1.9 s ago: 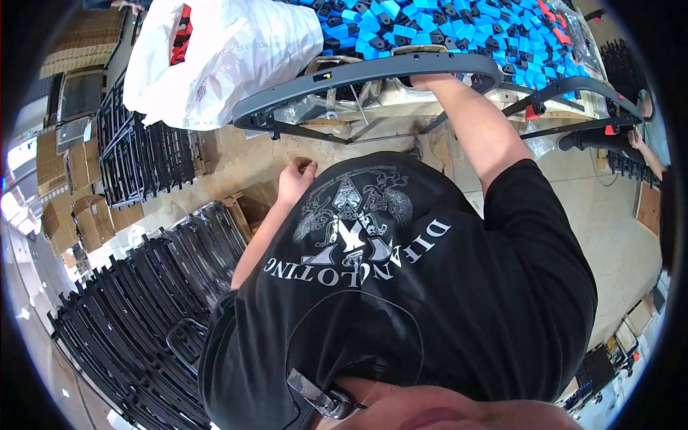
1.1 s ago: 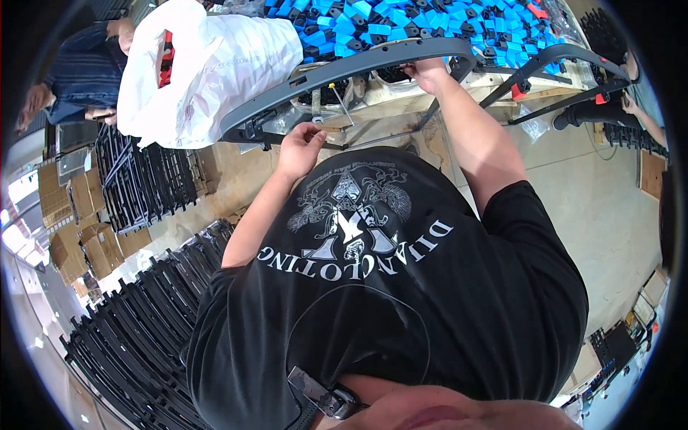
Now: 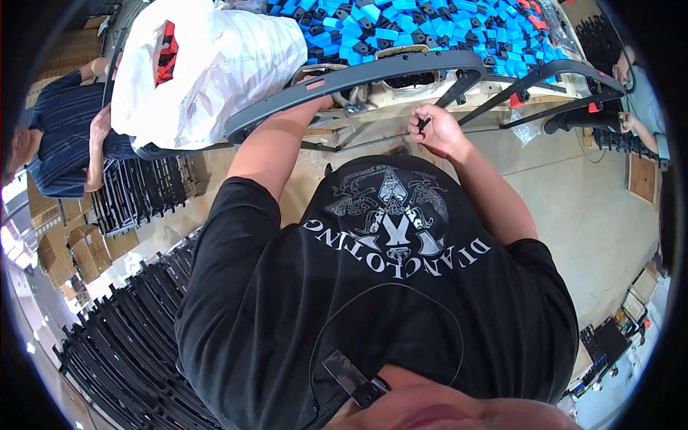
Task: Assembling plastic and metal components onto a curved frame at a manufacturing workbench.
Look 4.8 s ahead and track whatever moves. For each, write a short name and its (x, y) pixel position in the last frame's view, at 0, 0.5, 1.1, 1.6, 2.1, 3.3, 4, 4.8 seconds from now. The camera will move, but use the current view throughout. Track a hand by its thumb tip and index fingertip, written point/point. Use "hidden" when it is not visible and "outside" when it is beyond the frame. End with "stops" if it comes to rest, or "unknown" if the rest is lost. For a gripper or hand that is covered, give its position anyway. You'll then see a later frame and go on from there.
handful of small black screws and nuts: (423, 125) (436, 149) (426, 144) (422, 131) (410, 115) hidden hidden hidden
left hand: (324, 101)/(320, 92) (325, 92)/(320, 81) (326, 82)/(326, 79) (323, 84)/(323, 83) (379, 92)/(368, 84) (203, 52)/(203, 49) (204, 44)/(201, 44) (219, 36)/(221, 38)
right hand: (419, 110)/(417, 113) (430, 132)/(434, 138) (417, 129)/(422, 137) (419, 116)/(417, 123) (402, 96)/(400, 108) (429, 162)/(423, 160) (417, 170)/(411, 167) (408, 158)/(403, 156)

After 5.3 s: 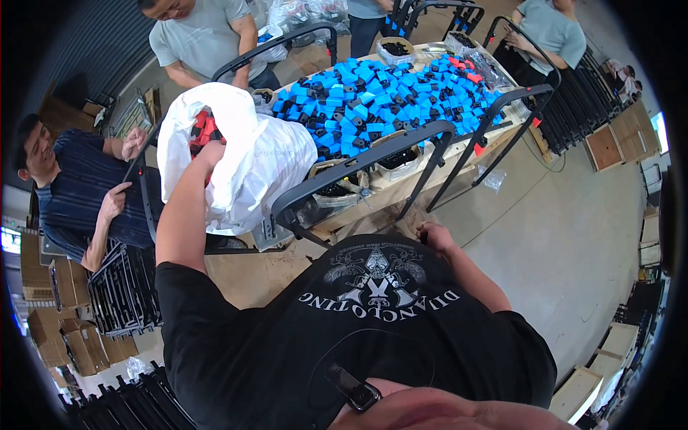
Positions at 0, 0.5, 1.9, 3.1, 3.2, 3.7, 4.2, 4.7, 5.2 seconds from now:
red and black plastic latch: hidden (167, 137) (175, 138) (425, 170) (426, 171) (426, 182) (430, 181) (429, 181) (430, 170)
red and black plastic latch: hidden hidden (174, 162) (417, 199) (422, 193) (419, 198) (423, 196) (424, 197) (429, 196)
handful of small black screws and nuts: hidden (434, 213) (452, 216) (444, 196) (443, 194) (447, 172) (453, 177) (452, 175) (445, 171)
left hand: (231, 148)/(229, 151) (181, 138)/(180, 147) (174, 138)/(172, 146) (426, 175)/(413, 156) (430, 165)/(420, 159) (428, 176)/(423, 165) (433, 174)/(426, 168) (434, 176)/(426, 169) (443, 175)/(429, 163)
right hand: (420, 227)/(417, 228) (429, 204)/(427, 205) (449, 207)/(449, 209) (427, 159)/(429, 181) (426, 159)/(428, 183) (453, 167)/(440, 164) (452, 164)/(446, 170) (453, 166)/(437, 163) (445, 161)/(437, 157)

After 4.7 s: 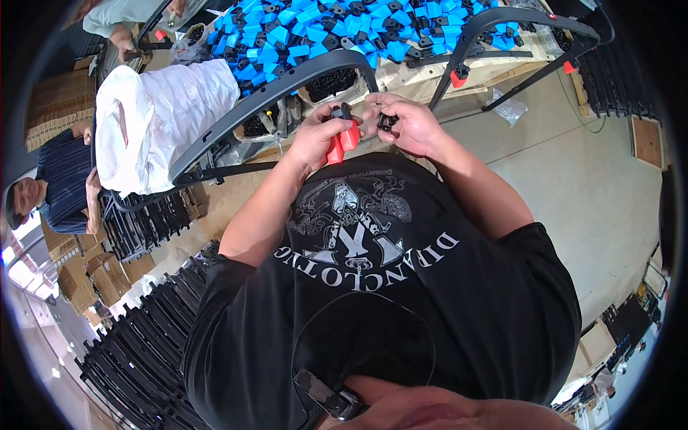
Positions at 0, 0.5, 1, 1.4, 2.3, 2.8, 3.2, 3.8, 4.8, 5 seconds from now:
red and black plastic latch: (347, 129) (346, 115) (352, 116) (356, 129) (376, 124) (384, 114) stops
red and black plastic latch: (334, 149) (338, 151) (341, 153) (345, 154) (365, 148) (374, 141) (376, 140) (374, 144) (376, 149) (376, 150)
handful of small black screws and nuts: (386, 121) (381, 113) (381, 134) (380, 127) (409, 120) hidden hidden hidden hidden hidden
left hand: (351, 123)/(350, 110) (365, 123)/(348, 105) (370, 124)/(353, 106) (369, 133)/(364, 115) (381, 122)/(379, 117) (392, 115)/(385, 109) (391, 117)/(387, 108) (390, 115)/(387, 116) stops
right hand: (388, 110)/(367, 102) (382, 100)/(374, 92) (374, 119)/(364, 120) (371, 114)/(360, 110) (406, 101)/(401, 116) (393, 85)/(390, 100) (390, 83)/(387, 99) (382, 84)/(383, 96) (385, 87)/(391, 98) (385, 85)/(391, 98)

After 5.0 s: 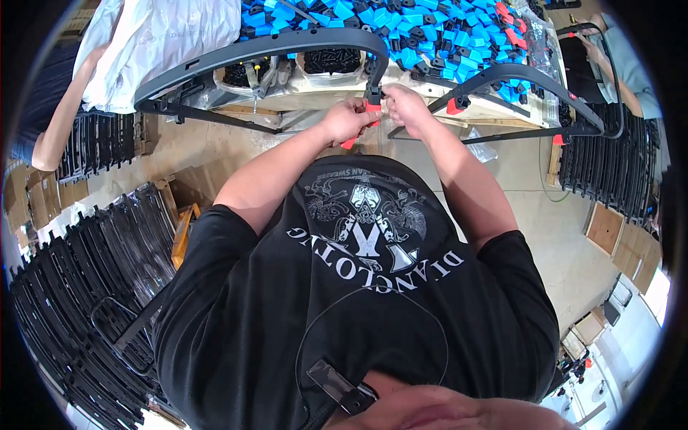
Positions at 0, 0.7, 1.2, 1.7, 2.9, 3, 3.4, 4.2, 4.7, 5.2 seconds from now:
left hand: (380, 116)/(374, 116) (379, 114)/(374, 118) (376, 113)/(372, 115) (374, 114)/(370, 112) (371, 114)/(369, 111) (371, 114)/(368, 109) (367, 121)/(363, 112) (375, 128)/(370, 111) (373, 123)/(370, 112) (369, 131)/(372, 120)
right hand: (386, 85)/(385, 99) (383, 82)/(380, 98) (383, 84)/(377, 97) (382, 83)/(374, 97) (382, 85)/(374, 95) (382, 87)/(372, 97) (386, 85)/(375, 100) (393, 91)/(360, 104) stops

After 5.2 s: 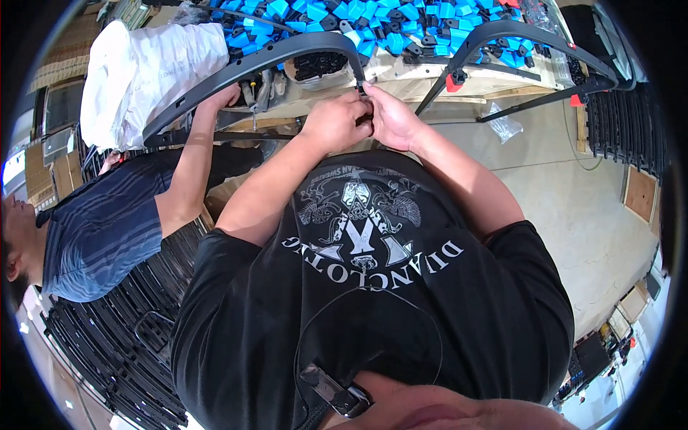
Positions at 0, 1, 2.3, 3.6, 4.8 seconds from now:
red and black plastic latch: hidden (342, 123) (341, 124) hidden (212, 156)
handful of small black screws and nuts: (363, 118) hidden hidden (224, 167) hidden
left hand: (366, 126)/(367, 114) (351, 84)/(356, 96) (349, 82)/(353, 96) (231, 172)/(229, 166) (195, 149)/(201, 146)
right hand: (367, 84)/(348, 100) (366, 90)/(378, 90) (366, 90)/(377, 89) (218, 150)/(213, 164) (204, 165)/(214, 160)

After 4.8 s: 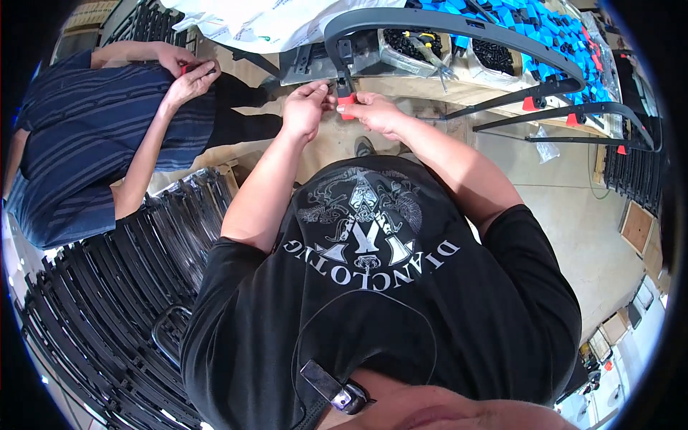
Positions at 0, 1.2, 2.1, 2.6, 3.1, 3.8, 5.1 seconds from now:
red and black plastic latch: (346, 102) (344, 91) (347, 81) stops
left hand: (324, 85)/(331, 85) (330, 80)/(333, 82) (361, 110)/(359, 96) (362, 108)/(356, 101) (337, 80)/(331, 79) (338, 81)/(328, 88) (339, 81)/(328, 86)
right hand: (339, 110)/(342, 108) (341, 101)/(342, 99) (381, 70)/(351, 86) (367, 95)/(358, 97) (350, 83)/(352, 75) (350, 70)/(350, 88) (355, 62)/(359, 73)

